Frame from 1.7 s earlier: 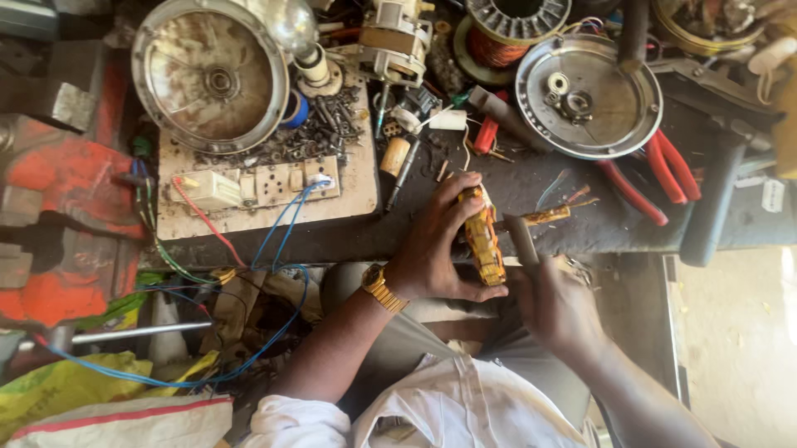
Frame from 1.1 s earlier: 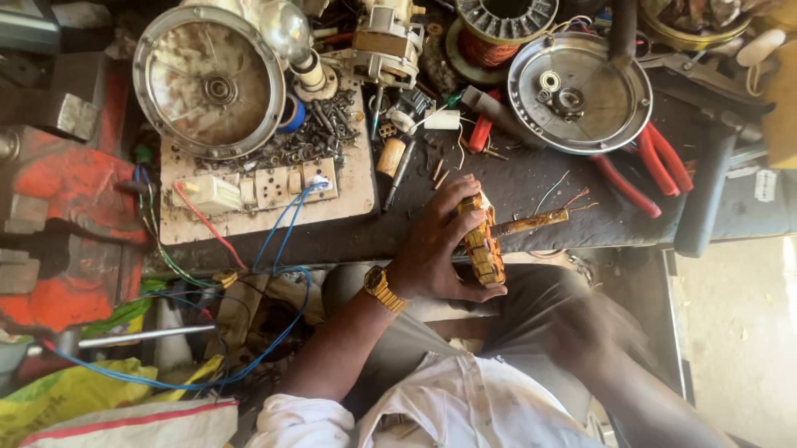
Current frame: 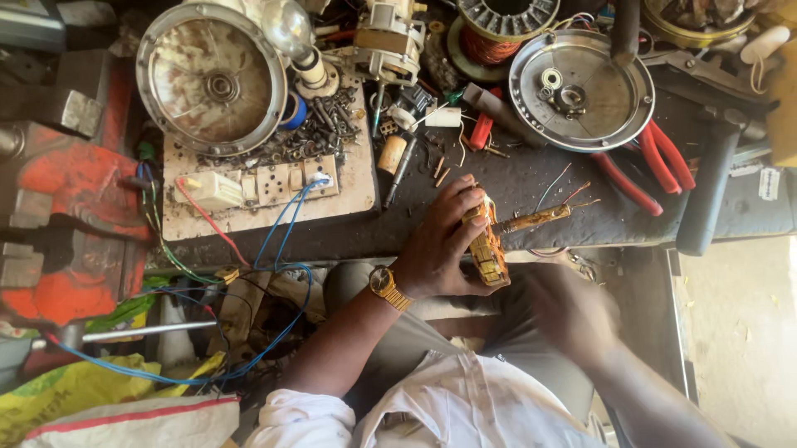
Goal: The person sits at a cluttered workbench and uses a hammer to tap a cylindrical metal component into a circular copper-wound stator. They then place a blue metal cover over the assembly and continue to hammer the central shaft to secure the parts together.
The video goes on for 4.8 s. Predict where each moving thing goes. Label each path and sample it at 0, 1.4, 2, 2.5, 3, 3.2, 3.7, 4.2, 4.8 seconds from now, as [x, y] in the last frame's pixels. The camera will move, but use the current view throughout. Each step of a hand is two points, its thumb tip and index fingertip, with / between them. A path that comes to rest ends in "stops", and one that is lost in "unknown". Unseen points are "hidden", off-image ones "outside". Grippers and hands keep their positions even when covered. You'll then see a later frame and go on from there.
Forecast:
copper-wound stator with shaft: [487, 244] [486, 246] [487, 234] [491, 234] [496, 236] [496, 235] [501, 233] [508, 235] [509, 230]
dark metal striking bar: hidden [556, 289] [537, 241] [628, 352] [536, 247] [542, 259] [558, 287] [595, 272] [534, 241]
left hand: [501, 284]/[486, 217] [511, 302]/[484, 196] [512, 290]/[485, 189] [513, 290]/[486, 193] [522, 293]/[494, 191] [523, 290]/[494, 192] [524, 288]/[501, 189] [525, 294]/[509, 191] [528, 286]/[513, 189]
right hand: [533, 288]/[543, 281] [550, 310]/[554, 278] [536, 284]/[540, 273] [564, 317]/[555, 306] [531, 285]/[539, 278] [561, 330]/[574, 326] [561, 307]/[550, 281] [578, 301]/[581, 295] [551, 292]/[555, 280]

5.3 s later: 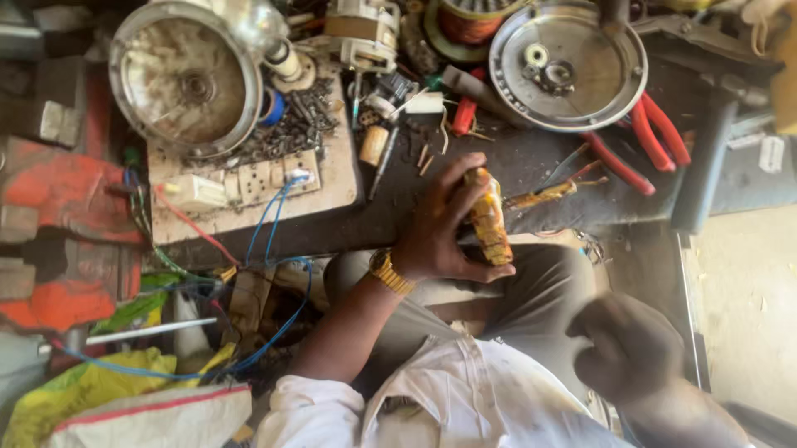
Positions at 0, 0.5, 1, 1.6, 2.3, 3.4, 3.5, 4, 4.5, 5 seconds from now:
copper-wound stator with shaft: [489, 218] [488, 236] [491, 233] [491, 236] [503, 227] [483, 225] [480, 230] [483, 229] [479, 224] [475, 223]
dark metal striking bar: [616, 321] [608, 267] [529, 228] [558, 250] [605, 289] [632, 344] [623, 327] [584, 258] [609, 309] [579, 269]
left hand: [507, 274]/[484, 181] [503, 279]/[484, 196] [506, 278]/[490, 202] [504, 280]/[492, 208] [519, 283]/[473, 165] [495, 282]/[473, 171] [497, 288]/[471, 176] [501, 287]/[470, 185] [496, 268]/[479, 207] [495, 267]/[475, 204]
right hand: [589, 330]/[580, 330] [586, 291]/[594, 272] [549, 291]/[548, 282] [550, 283]/[556, 277] [580, 301]/[586, 288] [576, 311]/[567, 311] [532, 276]/[529, 266] [560, 279]/[566, 270] [595, 299]/[584, 308] [561, 327]/[571, 323]

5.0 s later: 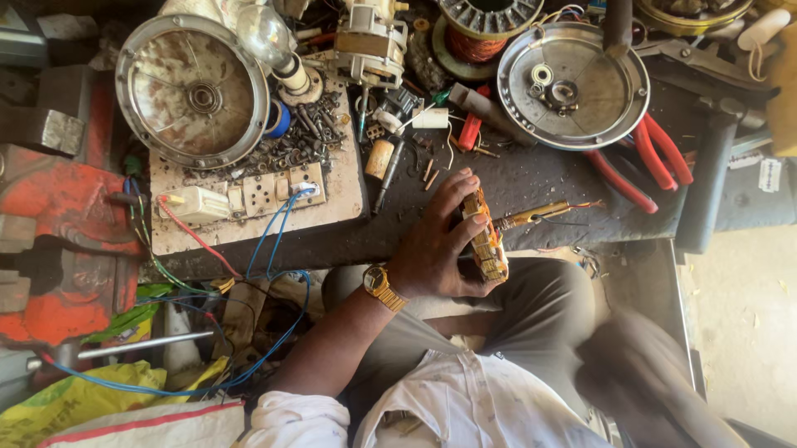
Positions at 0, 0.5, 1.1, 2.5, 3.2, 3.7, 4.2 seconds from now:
copper-wound stator with shaft: [484, 234] [487, 236] [500, 256] [487, 239] [493, 234] [496, 253] [502, 248]
dark metal striking bar: [586, 282] [562, 249] [570, 269] [611, 323] [602, 269] [578, 279] [542, 256]
left hand: [503, 279]/[487, 216] [501, 281]/[488, 208] [514, 316]/[494, 211] [506, 285]/[489, 218] [501, 279]/[491, 217] [516, 312]/[501, 202] [522, 307]/[508, 203]
right hand: [568, 341]/[578, 337] [552, 279]/[559, 269] [566, 298]/[573, 291] [576, 318]/[581, 331] [567, 299]/[584, 287] [571, 308]/[576, 296] [542, 296]/[547, 296]

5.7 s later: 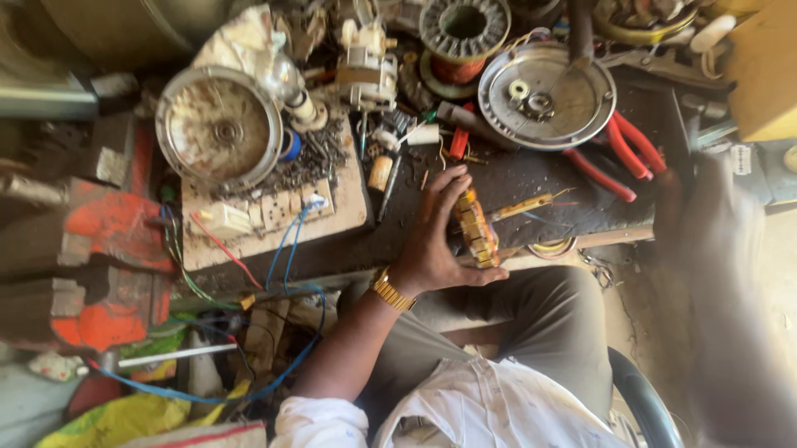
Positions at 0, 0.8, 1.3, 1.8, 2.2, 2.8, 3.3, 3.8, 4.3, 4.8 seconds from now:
copper-wound stator with shaft: [476, 229] [453, 223] [447, 221] [448, 220] [442, 224] [444, 221] [447, 223] [459, 223] [464, 222] [470, 222]
left hand: [501, 278]/[464, 180] [467, 269]/[434, 169] [448, 261]/[430, 169] [436, 256]/[435, 167] [425, 247]/[431, 169] [430, 247]/[434, 168] [435, 246]/[438, 170] [443, 248]/[447, 173] [451, 249]/[447, 168] [473, 234]/[449, 171]
right hand: [669, 175]/[691, 165] [510, 227]/[521, 171] [531, 206]/[532, 177] [534, 194]/[541, 156] [496, 229]/[515, 170] [514, 203]/[527, 175] [519, 198]/[531, 156] [521, 188]/[540, 146] [522, 181]/[533, 155] [500, 197]/[511, 169]

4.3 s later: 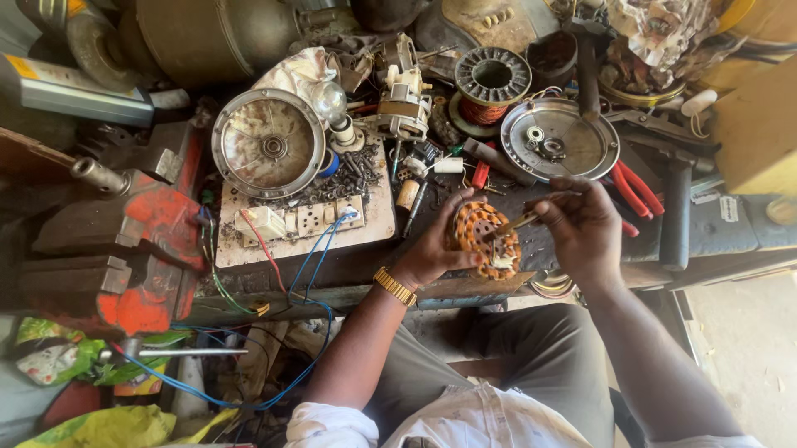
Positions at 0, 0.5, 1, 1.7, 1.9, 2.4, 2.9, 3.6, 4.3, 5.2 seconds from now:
copper-wound stator with shaft: [487, 239] [492, 240] [502, 247] [489, 245] [494, 245] [487, 237] stops
left hand: [477, 260]/[472, 191] [495, 250]/[476, 194] [516, 248]/[508, 218] [522, 256]/[511, 241] [510, 240]/[509, 229] [483, 199]/[487, 199] [480, 202]/[485, 196] [477, 227]/[473, 212] [475, 235]/[471, 205] [475, 237]/[468, 204]
right hand: [542, 205]/[552, 184] [520, 220]/[531, 196] [522, 226]/[527, 203] [565, 258]/[576, 248] [565, 263]/[573, 244] [565, 275]/[570, 256] [565, 275]/[568, 257] [570, 271]/[576, 253] [554, 222]/[565, 210] [559, 222]/[572, 209]

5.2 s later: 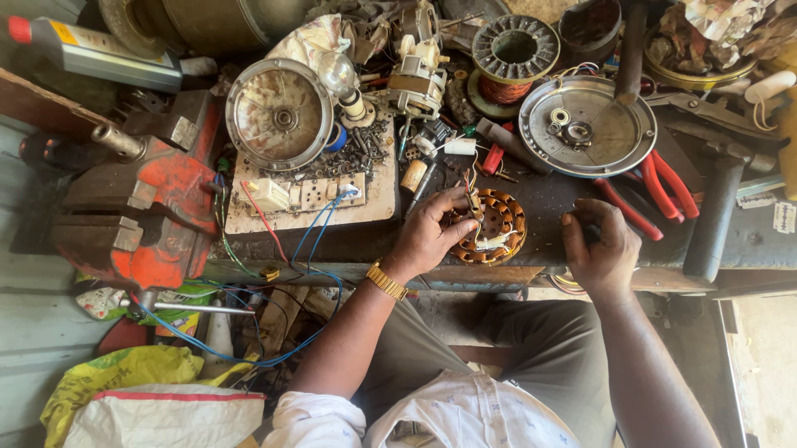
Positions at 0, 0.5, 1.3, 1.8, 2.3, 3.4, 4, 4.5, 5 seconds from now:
copper-wound stator with shaft: [488, 227] [483, 230] [464, 231] [470, 233] [458, 228] [472, 232] [479, 234] hidden hidden
blue metal motor cover with rusty interior: [279, 115] [279, 115] [279, 115] [276, 116] [262, 101] [613, 198] [664, 200] [490, 217] [487, 217]
left hand: [475, 225]/[470, 190] [476, 222]/[472, 191] [464, 209]/[474, 195] [466, 213]/[478, 203] [466, 207]/[466, 197] [459, 204]/[471, 201] [480, 218]/[487, 211] [469, 231]/[480, 203] [471, 239]/[480, 201]
right hand: [568, 216]/[584, 204] [573, 217]/[588, 212] [437, 128]/[437, 107] [347, 127]/[304, 129] [331, 110]/[305, 97] [661, 248]/[667, 212] [705, 263]/[706, 226] [559, 248]/[543, 225] [552, 241]/[535, 224]

